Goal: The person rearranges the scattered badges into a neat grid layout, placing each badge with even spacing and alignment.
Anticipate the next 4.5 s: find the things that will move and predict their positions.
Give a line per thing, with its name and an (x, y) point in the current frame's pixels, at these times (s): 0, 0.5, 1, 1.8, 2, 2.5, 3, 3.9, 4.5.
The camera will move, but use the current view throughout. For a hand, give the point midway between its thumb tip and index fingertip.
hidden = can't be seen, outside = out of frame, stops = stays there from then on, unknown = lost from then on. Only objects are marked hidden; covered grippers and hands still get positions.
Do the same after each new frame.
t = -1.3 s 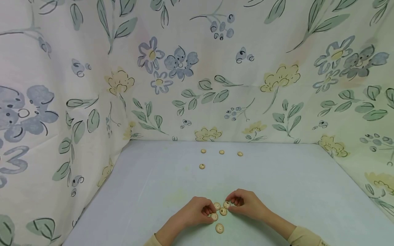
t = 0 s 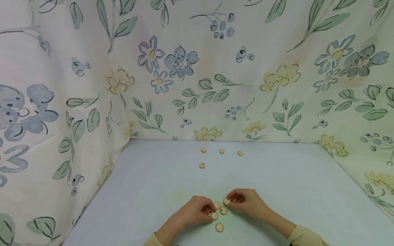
round wooden badge with dark spot: (227, 202) (227, 194) (226, 182) (223, 168) stops
right hand: (227, 203) (227, 196) (227, 184) (223, 170) (224, 169) (223, 168) (223, 168) (224, 172) (226, 189)

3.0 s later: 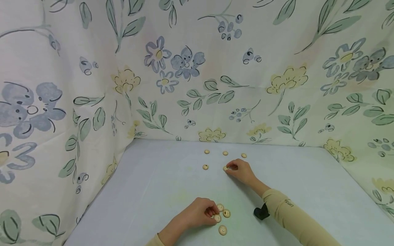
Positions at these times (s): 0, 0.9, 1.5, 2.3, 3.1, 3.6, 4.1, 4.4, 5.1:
round pale wooden badge: (223, 230) (223, 230) (223, 230) (223, 230) (223, 230) (223, 230) (223, 230) (224, 229) (231, 205)
right hand: (227, 170) (228, 174) (230, 191) (228, 223) (223, 232) (223, 233) (223, 233) (223, 231) (231, 206)

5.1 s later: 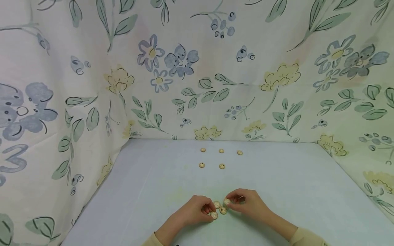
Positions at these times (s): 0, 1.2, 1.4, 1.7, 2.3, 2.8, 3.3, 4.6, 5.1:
round pale wooden badge: (227, 202) (241, 169) stops
right hand: (227, 203) (241, 171) (242, 169) (242, 168) (242, 168) (244, 169) (240, 176) (223, 210) (222, 212)

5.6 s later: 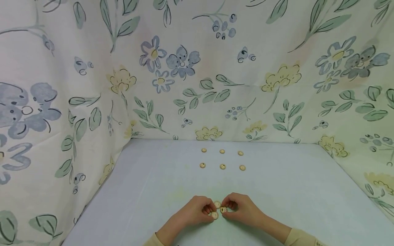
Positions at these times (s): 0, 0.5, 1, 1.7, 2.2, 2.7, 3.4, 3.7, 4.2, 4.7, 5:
round wooden badge with dark spot: (223, 210) (223, 209) (223, 205) (208, 187) (200, 181) stops
right hand: (222, 212) (222, 212) (222, 206) (207, 189) (198, 183) (198, 183) (204, 184) (211, 187) (217, 195) (219, 203) (217, 205)

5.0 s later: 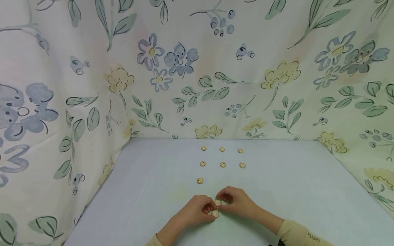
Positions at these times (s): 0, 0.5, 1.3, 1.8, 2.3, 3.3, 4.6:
round pale wooden badge: (218, 202) (218, 203) (218, 203) (219, 203) (219, 200) (223, 183) (223, 182)
right hand: (217, 204) (217, 205) (217, 205) (217, 205) (218, 202) (222, 185) (222, 183)

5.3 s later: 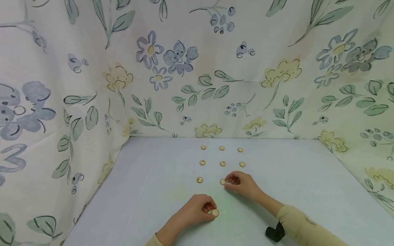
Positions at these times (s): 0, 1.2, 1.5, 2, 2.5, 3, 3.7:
round pale wooden badge: (215, 213) (215, 212) (215, 212) (215, 213) (219, 205) (233, 187) hidden
left hand: (215, 215) (215, 216) (215, 215) (215, 216) (219, 207) (234, 190) unknown
right hand: (226, 184) (231, 211) (231, 214) stops

